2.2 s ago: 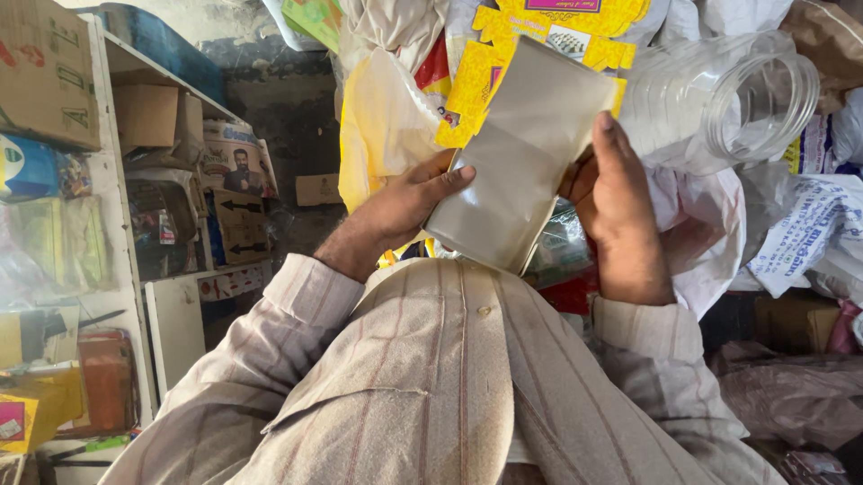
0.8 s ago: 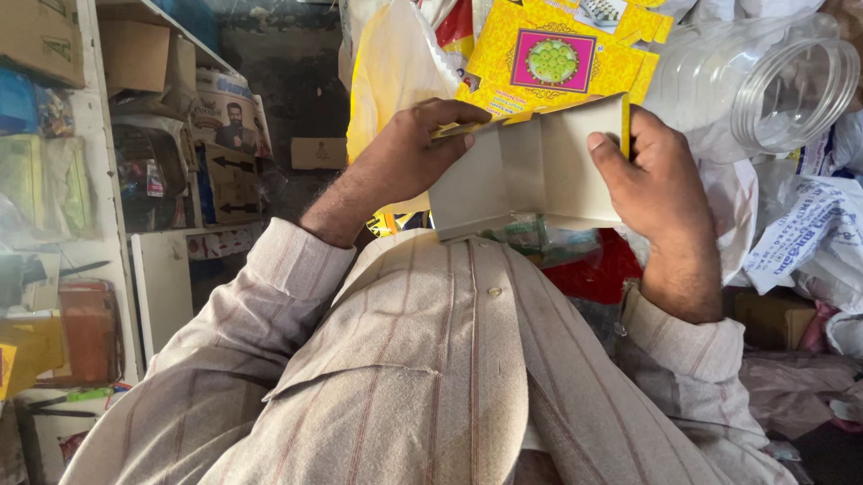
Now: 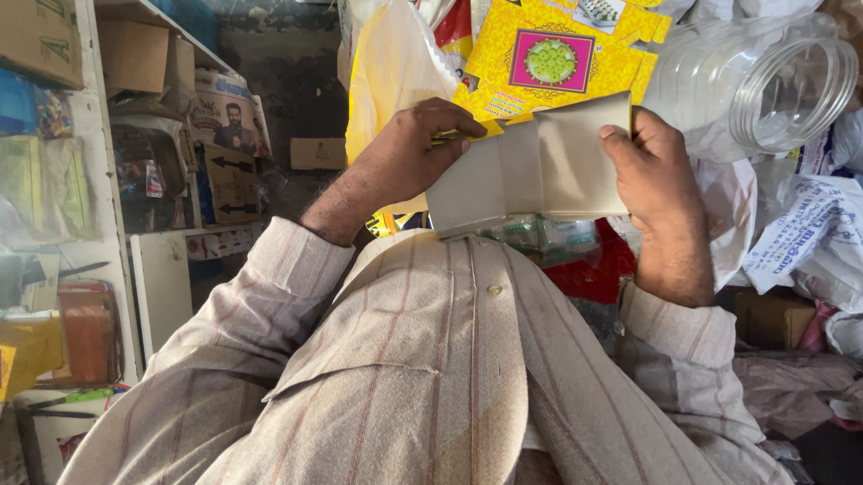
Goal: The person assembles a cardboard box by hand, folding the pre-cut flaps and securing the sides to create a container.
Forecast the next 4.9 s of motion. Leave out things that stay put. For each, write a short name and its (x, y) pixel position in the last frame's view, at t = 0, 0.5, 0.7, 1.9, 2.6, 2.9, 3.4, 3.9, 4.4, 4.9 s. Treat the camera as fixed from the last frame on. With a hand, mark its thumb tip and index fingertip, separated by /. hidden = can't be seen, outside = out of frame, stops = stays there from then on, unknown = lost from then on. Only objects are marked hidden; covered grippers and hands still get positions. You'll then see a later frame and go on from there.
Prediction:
yellow cardboard box: (529, 166) (506, 181) (496, 183) (494, 187) (494, 184) (501, 162) (497, 143) (497, 140) (528, 134) (530, 135)
left hand: (465, 145)/(479, 132) (465, 155)/(463, 134) (460, 156)/(455, 132) (462, 156)/(459, 121) (465, 135)/(475, 123) (481, 112)/(485, 106) (468, 99)/(477, 95) (462, 100)/(476, 97) (461, 102)/(476, 107) (452, 91)/(463, 103)
right hand: (603, 130)/(598, 127) (541, 166)/(548, 129) (527, 173)/(534, 125) (531, 181)/(524, 135) (526, 177)/(531, 119) (601, 125)/(563, 82) (556, 195)/(576, 129) (555, 187)/(551, 155) (549, 192)/(531, 139) (643, 163)/(646, 143)

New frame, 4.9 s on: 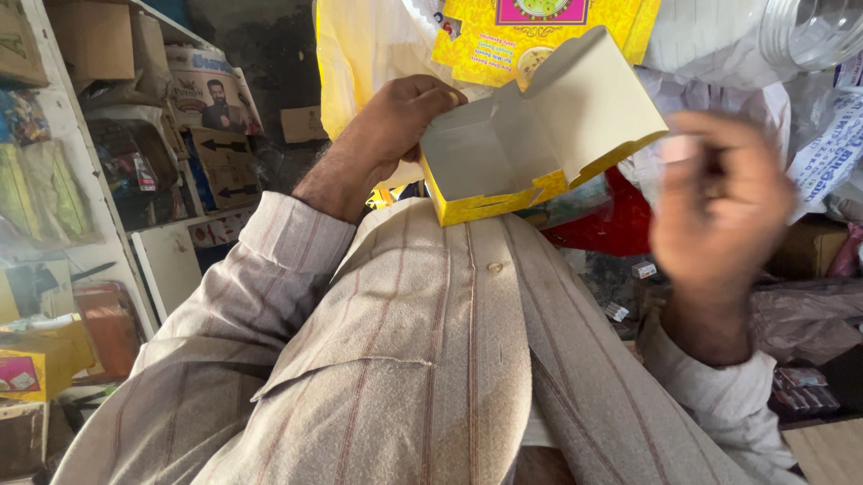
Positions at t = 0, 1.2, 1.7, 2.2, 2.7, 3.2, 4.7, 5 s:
yellow cardboard box: (533, 135) (522, 125) (528, 169) (512, 106) (517, 87) (510, 94) (512, 89) (510, 85)
left hand: (451, 96)/(463, 108) (455, 183)/(451, 107) (472, 199)/(469, 126) (458, 153)/(440, 79) (468, 168)/(457, 60) (483, 167)/(463, 41) (460, 133)/(438, 19) (470, 127)/(423, 20)
right hand: (649, 158)/(651, 137) (619, 142)/(637, 93) (554, 228)/(596, 171) (523, 189)/(545, 168) (520, 162)/(530, 164) (506, 168)/(514, 163) (504, 154)/(515, 149) (502, 151)/(518, 153)

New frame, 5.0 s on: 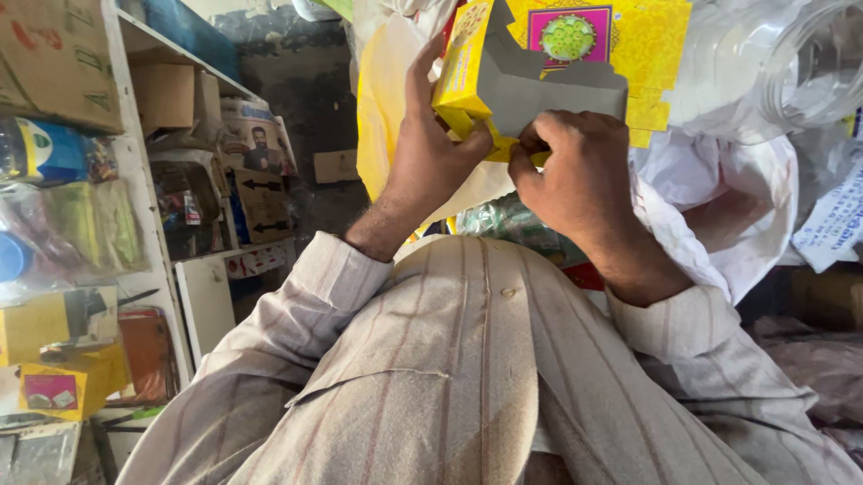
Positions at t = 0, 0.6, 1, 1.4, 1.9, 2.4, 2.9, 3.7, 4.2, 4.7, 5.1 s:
yellow cardboard box: (520, 89) (522, 88) (524, 83) (528, 83) (509, 93) (522, 119) (523, 160) (518, 169) (515, 170) stops
left hand: (487, 130)/(442, 39) (479, 132)/(450, 43) (482, 135)/(451, 44) (477, 136)/(455, 45) (471, 133)/(452, 50) (471, 172)/(456, 89) (490, 164)/(478, 93) (496, 177)/(487, 106) (491, 173)/(483, 106) stops
right hand: (516, 148)/(531, 148) (511, 148)/(526, 149) (512, 146)/(522, 146) (504, 147)/(514, 145) (545, 124)/(561, 108) (594, 104)/(568, 85) (545, 147)/(552, 112) (538, 138)/(535, 110) (536, 128)/(532, 115) (525, 132)/(527, 117) (528, 132)/(530, 121)

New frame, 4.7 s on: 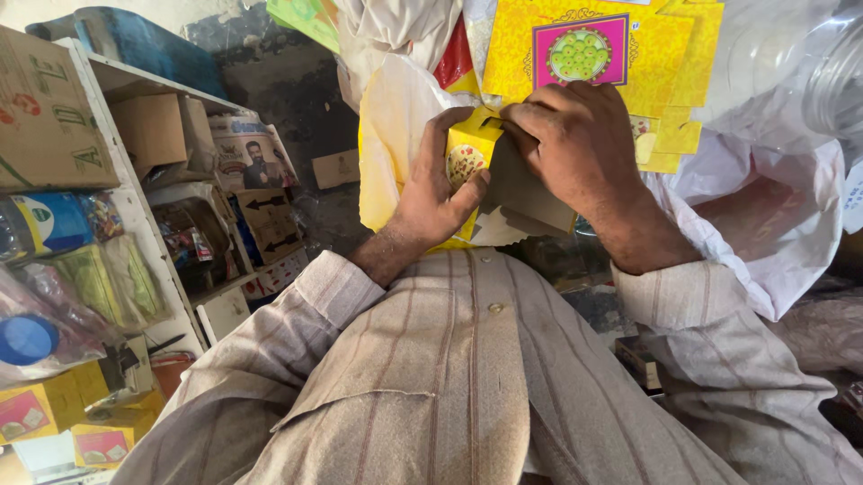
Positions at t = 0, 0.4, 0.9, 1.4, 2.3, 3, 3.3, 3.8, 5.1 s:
yellow cardboard box: (504, 175) (503, 174) (502, 171) (501, 167) (502, 168) (504, 176) (502, 177) (507, 178) (492, 193)
left hand: (482, 178)/(466, 113) (481, 175)/(463, 111) (479, 173)/(462, 109) (476, 168)/(458, 108) (476, 167)/(458, 108) (480, 172)/(463, 109) (477, 171)/(460, 110) (480, 174)/(463, 112) (480, 161)/(489, 121)
right hand: (514, 133)/(514, 118) (518, 132)/(518, 121) (518, 135)/(514, 120) (520, 130)/(516, 118) (522, 135)/(520, 123) (528, 135)/(518, 123) (527, 138)/(524, 131) (530, 142)/(519, 129) (514, 171)/(506, 154)

